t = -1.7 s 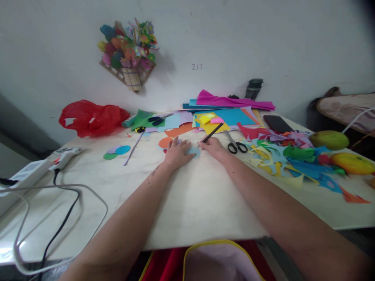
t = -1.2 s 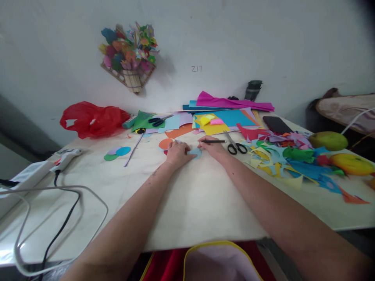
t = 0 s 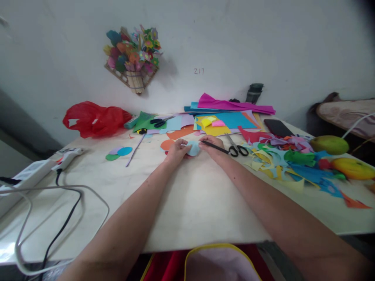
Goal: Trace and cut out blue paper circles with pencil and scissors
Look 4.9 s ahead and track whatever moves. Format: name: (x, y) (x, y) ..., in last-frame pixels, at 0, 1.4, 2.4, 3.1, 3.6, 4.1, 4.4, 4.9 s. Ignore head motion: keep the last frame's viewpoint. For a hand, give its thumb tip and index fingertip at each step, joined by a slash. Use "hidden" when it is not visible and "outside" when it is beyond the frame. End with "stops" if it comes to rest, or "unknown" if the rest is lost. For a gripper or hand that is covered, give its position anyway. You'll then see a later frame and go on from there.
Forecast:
light blue paper circle: (193, 148) (186, 146) (191, 149) (188, 144) (186, 142) stops
black pencil: (215, 147) (215, 126) (196, 148) stops
black-handled scissors: (234, 146) (234, 146) (233, 145) (232, 144) (227, 135) (203, 145) (201, 147) (200, 147)
left hand: (195, 145)/(189, 146) (190, 144)/(191, 144) (195, 147)/(194, 149) (192, 142)/(192, 142) (191, 143)/(190, 140) (187, 141)/(186, 137) stops
right hand: (199, 145)/(199, 141) (208, 136)/(208, 136) (234, 145)/(238, 143) (235, 148)/(234, 145) (227, 142)/(225, 138) (201, 147)/(203, 152) (201, 150)/(202, 154) (199, 151)/(199, 155)

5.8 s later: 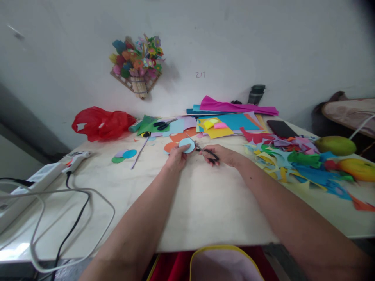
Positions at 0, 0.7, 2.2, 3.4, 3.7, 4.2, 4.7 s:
left hand: (191, 145)/(189, 142) (191, 145)/(189, 142) (191, 146)/(190, 142) (194, 148)/(194, 146) (193, 147)/(193, 145) (193, 146)/(194, 146) (193, 147)/(195, 147)

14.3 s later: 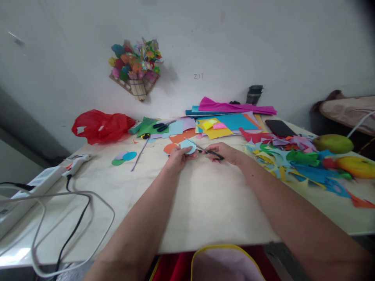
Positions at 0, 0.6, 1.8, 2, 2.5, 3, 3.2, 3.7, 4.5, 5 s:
light blue paper circle: (188, 147) (189, 148) (191, 149) (192, 150) (191, 149) (192, 150) (192, 150) (195, 151) (196, 150) (195, 148)

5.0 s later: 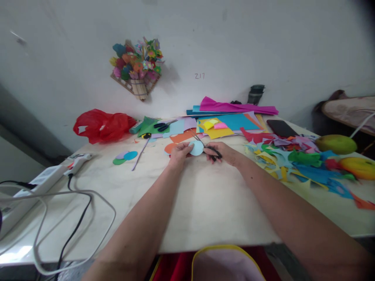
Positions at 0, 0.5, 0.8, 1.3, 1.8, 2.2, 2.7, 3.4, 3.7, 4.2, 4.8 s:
black-handled scissors: (205, 146) (207, 146) (207, 147) (206, 150) (206, 150) (206, 151) (204, 150) (203, 150) (201, 150) (198, 147) (197, 147)
right hand: (203, 150)/(206, 154) (205, 151)/(208, 153) (206, 153)/(207, 154) (207, 156)/(206, 155) (206, 157)/(207, 157) (207, 157)/(209, 158) (203, 156)/(204, 156) (201, 156)/(202, 155) (199, 159)/(202, 155) stops

